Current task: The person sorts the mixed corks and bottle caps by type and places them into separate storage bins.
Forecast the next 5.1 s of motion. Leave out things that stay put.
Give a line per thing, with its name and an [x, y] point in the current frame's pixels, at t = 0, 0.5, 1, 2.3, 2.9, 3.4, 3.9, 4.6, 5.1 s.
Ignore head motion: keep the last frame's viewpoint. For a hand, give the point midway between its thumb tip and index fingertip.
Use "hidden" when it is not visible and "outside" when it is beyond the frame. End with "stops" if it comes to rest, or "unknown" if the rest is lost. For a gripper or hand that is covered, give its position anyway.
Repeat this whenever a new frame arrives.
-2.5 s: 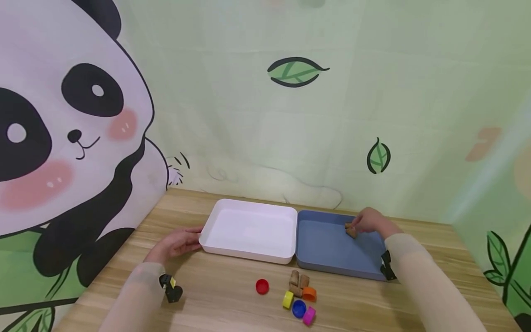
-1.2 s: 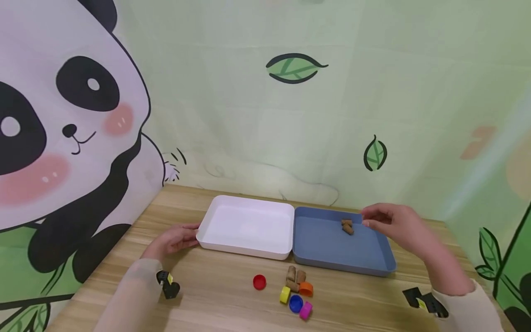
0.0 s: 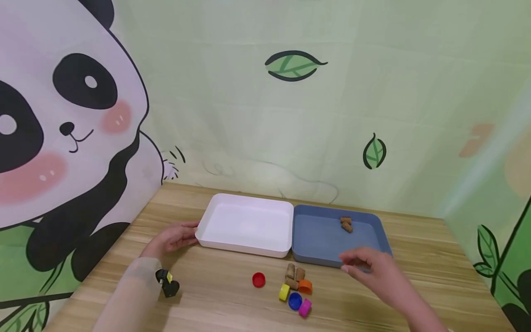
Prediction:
orange bottle cap: [304, 287] [304, 287] [304, 287] [304, 287] [305, 285] [305, 285] [306, 286] [310, 275] [310, 258]
right hand: [330, 257] [321, 270] [313, 277] [301, 277] [300, 277] [300, 277] [301, 277] [305, 269] [304, 251]

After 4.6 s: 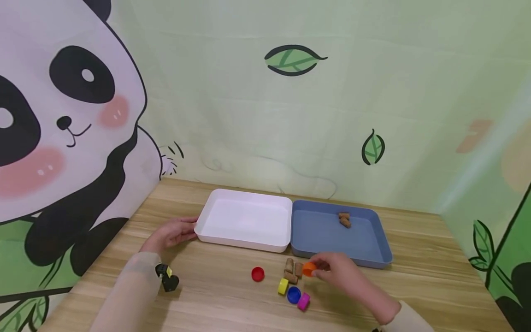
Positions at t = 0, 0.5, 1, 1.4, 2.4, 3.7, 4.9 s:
orange bottle cap: [309, 269] [309, 252] [305, 233] [299, 227] [278, 176] [252, 184] [257, 222]
right hand: [303, 263] [303, 246] [300, 229] [296, 221] [277, 175] [252, 182] [256, 217]

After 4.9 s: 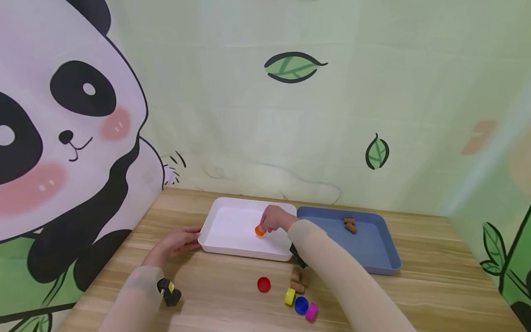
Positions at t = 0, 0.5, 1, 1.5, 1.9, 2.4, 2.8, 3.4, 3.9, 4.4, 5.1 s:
right hand: [260, 224] [260, 226] [260, 226] [264, 216] [266, 202] [278, 177] [296, 178] [314, 217] [322, 261] [313, 292] [303, 297]

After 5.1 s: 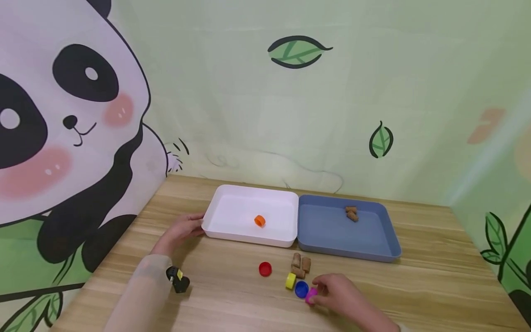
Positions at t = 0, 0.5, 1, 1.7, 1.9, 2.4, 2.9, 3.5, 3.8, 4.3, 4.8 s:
pink bottle cap: [311, 296] [311, 295] [312, 295] [317, 292] [318, 291] [322, 286] [327, 269] [333, 249] [337, 235] [338, 205] [329, 178]
right hand: [304, 282] [302, 287] [303, 287] [307, 283] [308, 283] [311, 280] [316, 264] [322, 244] [326, 230] [328, 203] [323, 177]

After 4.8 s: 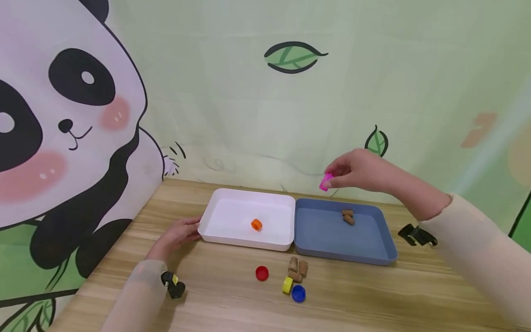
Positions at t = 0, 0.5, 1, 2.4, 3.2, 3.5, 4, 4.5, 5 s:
pink bottle cap: [325, 182] [310, 165] [289, 161] [270, 194] [270, 217] [269, 224] stops
right hand: [319, 181] [303, 166] [284, 162] [265, 193] [265, 214] [264, 218] [264, 222] [265, 221] [269, 207]

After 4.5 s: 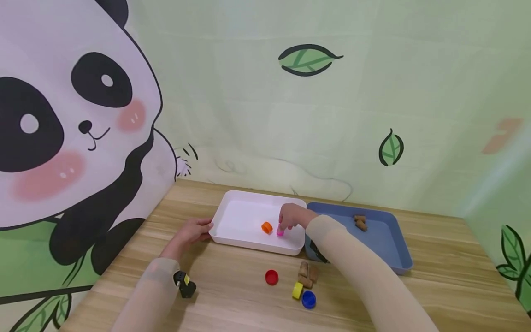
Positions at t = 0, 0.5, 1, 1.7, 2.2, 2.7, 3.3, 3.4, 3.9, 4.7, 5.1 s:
right hand: [275, 223] [279, 209] [285, 198] [306, 202] [314, 226] [312, 245] [312, 268] [312, 273] [308, 286] [303, 289] [302, 291]

